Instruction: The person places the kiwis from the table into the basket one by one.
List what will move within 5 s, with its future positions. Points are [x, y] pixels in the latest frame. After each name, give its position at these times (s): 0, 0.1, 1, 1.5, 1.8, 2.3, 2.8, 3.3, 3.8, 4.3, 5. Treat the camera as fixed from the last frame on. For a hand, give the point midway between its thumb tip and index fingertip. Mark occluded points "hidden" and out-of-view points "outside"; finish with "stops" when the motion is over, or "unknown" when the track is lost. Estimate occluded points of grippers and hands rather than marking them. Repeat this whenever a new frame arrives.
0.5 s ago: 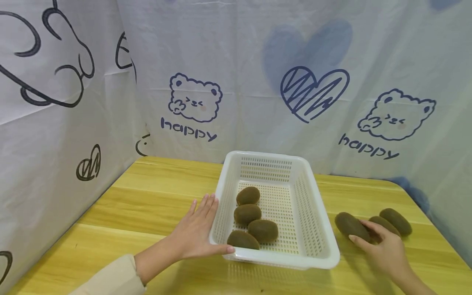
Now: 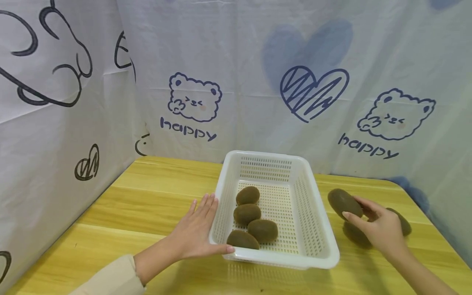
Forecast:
brown kiwi: [345, 204] [341, 201] [291, 202] [283, 215] [283, 219] stops
right hand: [340, 201] [336, 199] [288, 197] [280, 209] [281, 214] [281, 202] [297, 197] [324, 203] [345, 216] [353, 224] [353, 227]

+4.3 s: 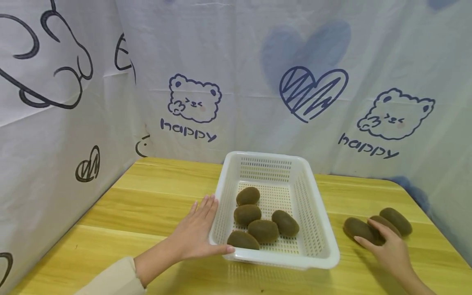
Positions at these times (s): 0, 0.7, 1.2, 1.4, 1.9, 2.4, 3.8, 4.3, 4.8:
brown kiwi: [361, 231] [361, 231] [353, 229] [350, 228] [348, 220] [343, 201] [285, 195] [286, 204] [288, 207]
right hand: [354, 224] [353, 227] [346, 226] [345, 225] [343, 218] [338, 199] [284, 191] [285, 203] [287, 189]

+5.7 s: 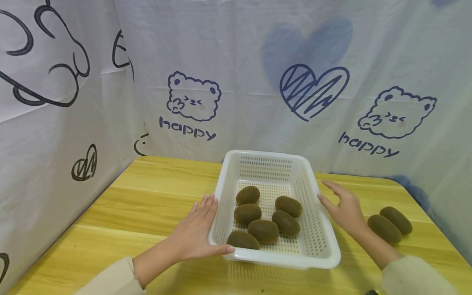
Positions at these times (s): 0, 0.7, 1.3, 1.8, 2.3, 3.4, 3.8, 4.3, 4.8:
brown kiwi: [385, 229] [385, 229] [385, 229] [385, 229] [383, 230] [377, 229] [375, 229] [372, 228] [364, 218]
right hand: [315, 186] [339, 199] [356, 208] [364, 214] [372, 219] [368, 222] [365, 222] [363, 222] [357, 214]

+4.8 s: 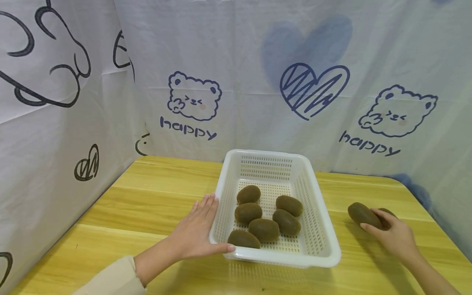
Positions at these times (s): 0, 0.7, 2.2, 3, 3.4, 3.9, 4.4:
brown kiwi: [364, 216] [342, 194] [290, 188] [285, 187] stops
right hand: [358, 213] [337, 191] [289, 184] [309, 181] [326, 183] [346, 193] [362, 201]

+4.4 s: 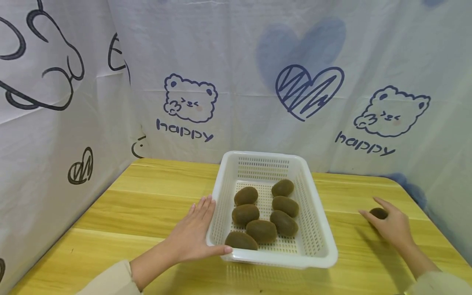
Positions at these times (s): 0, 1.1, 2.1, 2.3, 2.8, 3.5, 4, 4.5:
brown kiwi: [380, 215] [383, 222] [381, 220] [379, 216] [370, 208] [350, 199] [335, 196] hidden
right hand: [358, 201] [376, 212] [375, 215] [373, 211] [364, 204] [345, 196] [331, 192] unknown

